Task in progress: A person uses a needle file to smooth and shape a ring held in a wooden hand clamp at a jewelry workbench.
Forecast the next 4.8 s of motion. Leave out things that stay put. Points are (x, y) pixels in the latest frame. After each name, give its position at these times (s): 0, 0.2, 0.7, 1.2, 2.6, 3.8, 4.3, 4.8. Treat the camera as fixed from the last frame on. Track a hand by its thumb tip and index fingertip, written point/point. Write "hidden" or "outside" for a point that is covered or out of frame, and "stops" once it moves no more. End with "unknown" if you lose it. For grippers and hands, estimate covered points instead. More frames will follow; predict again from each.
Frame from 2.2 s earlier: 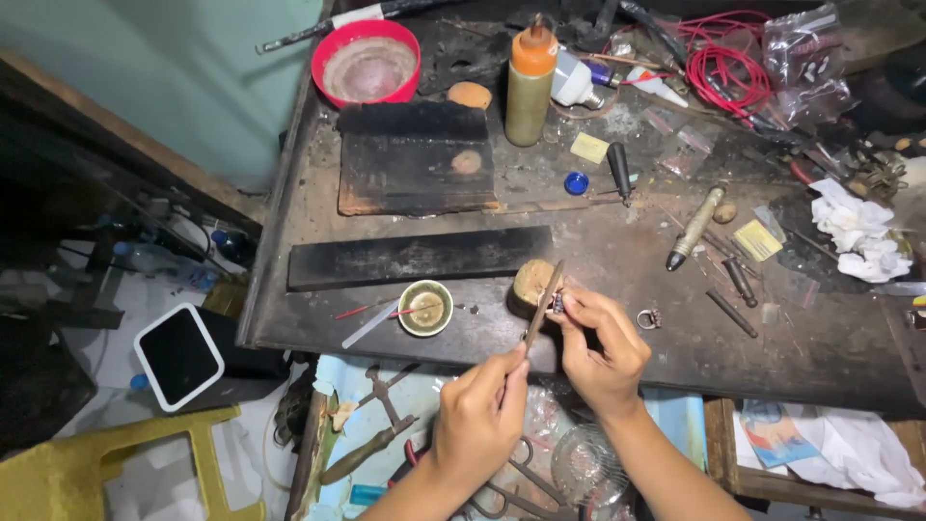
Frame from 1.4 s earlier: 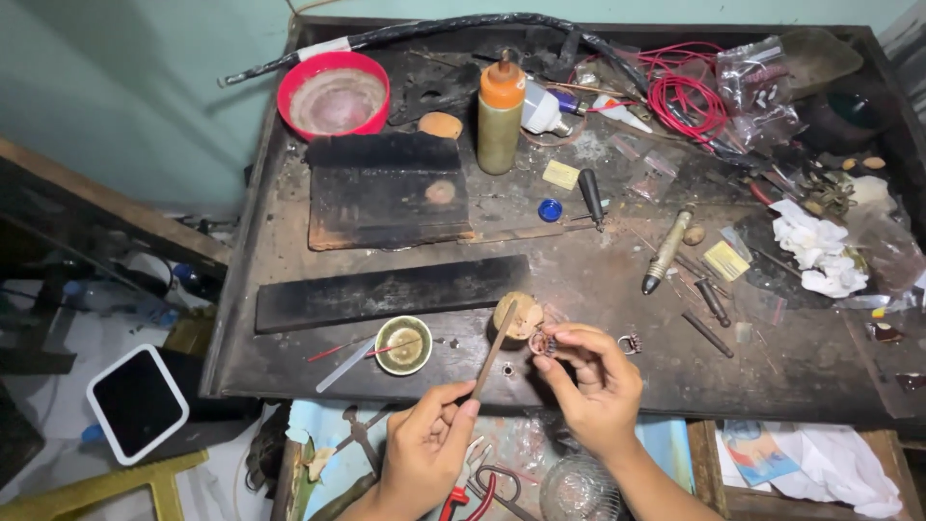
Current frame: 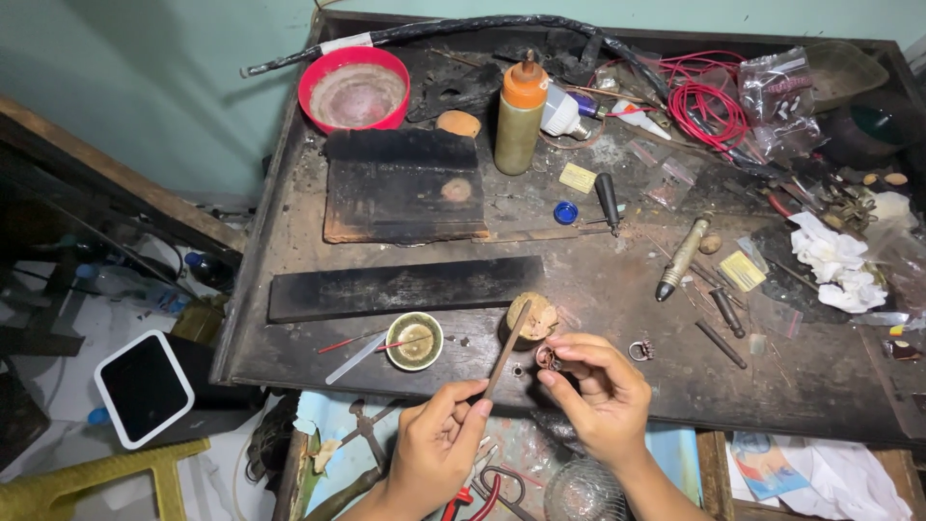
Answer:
flat metal hand file: (506, 352) (506, 352) (507, 352) (508, 352) (534, 336) (536, 332) (533, 344) (533, 347)
silver ring with ornate setting: (547, 357) (546, 357) (547, 356) (547, 346) (546, 338) stops
left hand: (485, 408)/(486, 391) (485, 408)/(486, 391) (485, 408)/(486, 391) (486, 409)/(487, 392) (514, 392)/(521, 370) (515, 404)/(518, 368) (512, 419)/(514, 386) (508, 422)/(512, 391)
right hand: (547, 374)/(558, 358) (545, 377)/(567, 348) (547, 377)/(569, 351) (550, 363)/(559, 341) (550, 344)/(556, 340) stops

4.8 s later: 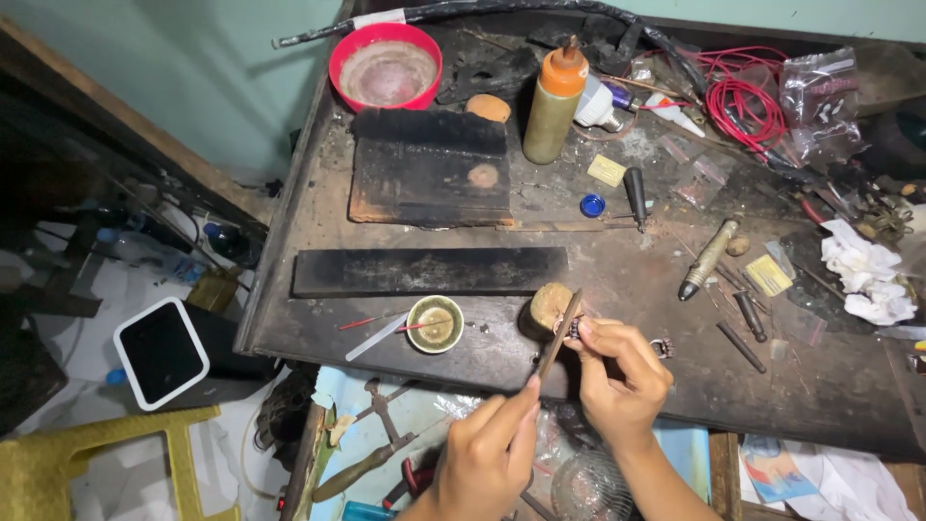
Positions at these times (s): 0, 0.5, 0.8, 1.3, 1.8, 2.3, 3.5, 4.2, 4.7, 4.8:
flat metal hand file: (558, 339) (561, 321) (563, 330) (557, 340) (559, 340) (565, 326) (562, 323) (568, 306) (572, 291) (573, 289)
left hand: (529, 411)/(535, 381) (534, 387)/(540, 356) (532, 402)/(540, 369) (529, 411)/(537, 381) (533, 408)/(539, 376) (541, 386)/(548, 360) (541, 387)/(551, 365) (546, 359)/(555, 338) (549, 349)/(555, 328) (552, 346)/(557, 330)

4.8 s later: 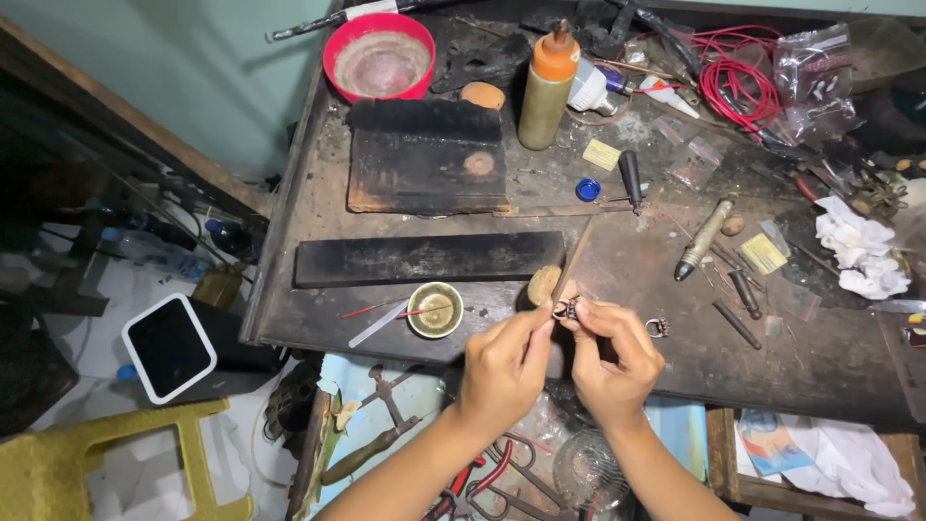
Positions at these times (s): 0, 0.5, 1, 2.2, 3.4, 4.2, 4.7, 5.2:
flat metal hand file: (566, 269) (557, 279) (568, 281) (560, 308) (559, 302) (570, 275) (574, 268) (573, 276)
left hand: (546, 325)/(551, 309) (542, 335)/(546, 312) (546, 337)/(552, 316) (539, 361)/(545, 337) (538, 357)/(547, 343) (549, 322)/(556, 304) (552, 318)/(561, 306) (545, 327)/(553, 308)

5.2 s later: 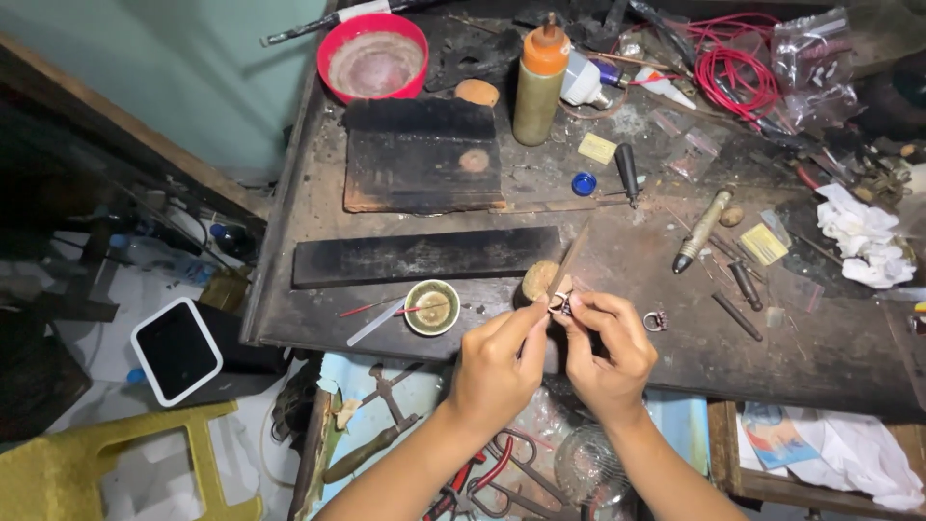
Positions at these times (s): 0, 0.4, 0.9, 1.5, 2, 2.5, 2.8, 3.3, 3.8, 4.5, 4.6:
flat metal hand file: (564, 269) (551, 278) (541, 316) (559, 273) (558, 274) (563, 269) (543, 319) (542, 317) (536, 319) (557, 275) (567, 256)
left hand: (538, 321)/(546, 303) (533, 324)/(540, 301) (519, 377)/(523, 351) (537, 327)/(544, 307) (536, 326)/(544, 312) (539, 323)/(546, 308) (514, 379)/(520, 362) (515, 376)/(521, 361) (512, 382)/(514, 364) (539, 330)/(549, 317) (543, 316)/(548, 300)

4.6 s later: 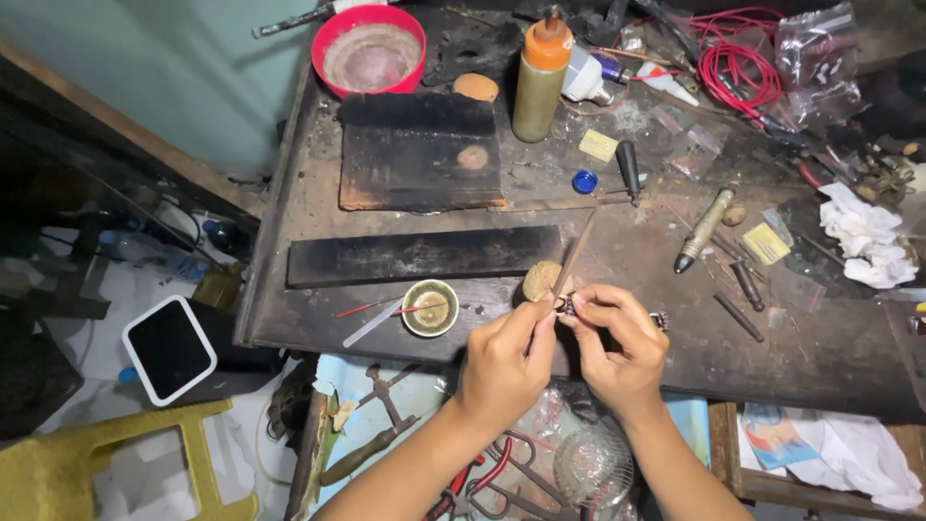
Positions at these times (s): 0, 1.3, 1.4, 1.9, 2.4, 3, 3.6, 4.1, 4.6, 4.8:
flat metal hand file: (572, 258) (560, 274) (561, 269) (556, 283) (550, 269) (550, 319) (548, 318) (513, 313) (487, 445) (489, 428)
silver ring with ornate setting: (564, 305) (562, 306) (562, 307) (564, 306) (562, 334) (546, 385) (547, 383) (609, 321) (566, 262) (535, 272)
left hand: (547, 318)/(552, 302) (542, 325)/(551, 309) (540, 328)/(548, 311) (540, 340)/(545, 321) (525, 341)/(532, 314) (528, 391)/(530, 371) (525, 391)/(530, 368) (487, 362)/(485, 334) (459, 471)/(458, 467) (456, 458)/(460, 446)
right hand: (574, 310)/(577, 312) (572, 311)/(575, 312) (571, 314)/(577, 313) (572, 312)/(577, 311) (563, 343)/(579, 331) (544, 409)/(574, 380) (543, 404)/(574, 378) (616, 337)/(620, 309) (568, 273)/(572, 239) (539, 284)/(531, 252)

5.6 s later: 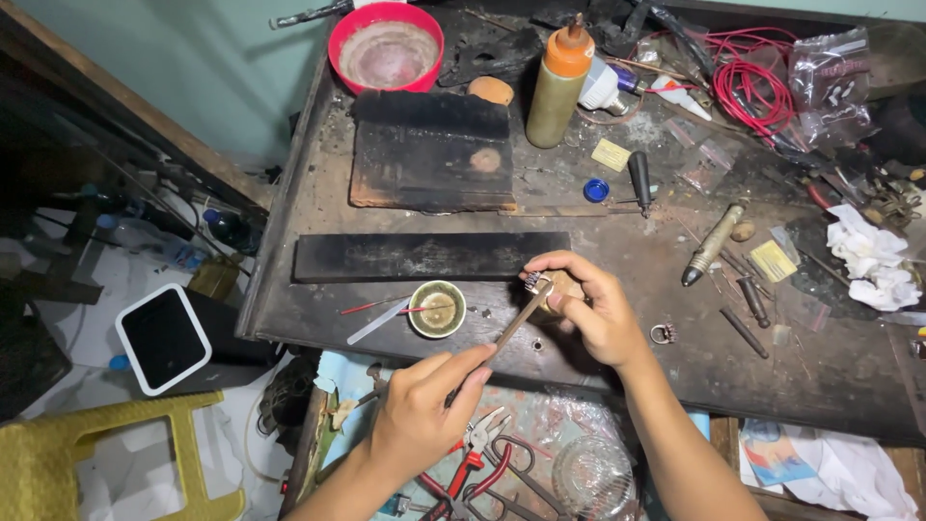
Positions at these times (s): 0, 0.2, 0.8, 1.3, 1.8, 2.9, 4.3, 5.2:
flat metal hand file: (517, 323) (522, 318) (523, 313) (527, 308) (542, 288) (491, 402) (437, 424) (437, 424)
silver ring with ornate setting: (538, 285) (536, 284) (536, 283) (535, 281) (535, 281) (537, 284) (579, 293) (581, 292)
left hand: (482, 375)/(490, 351) (490, 371)/(498, 346) (488, 368)/(496, 342) (497, 357)/(505, 334) (508, 339)/(518, 310) (474, 430)/(471, 444) (385, 498)/outside (398, 509)/(411, 508)
right hand: (556, 296)/(531, 270) (556, 296)/(527, 273) (554, 291)/(533, 271) (550, 292)/(533, 268) (550, 289)/(532, 268) (549, 289)/(532, 269) (583, 304)/(589, 277) (586, 303)/(592, 266)

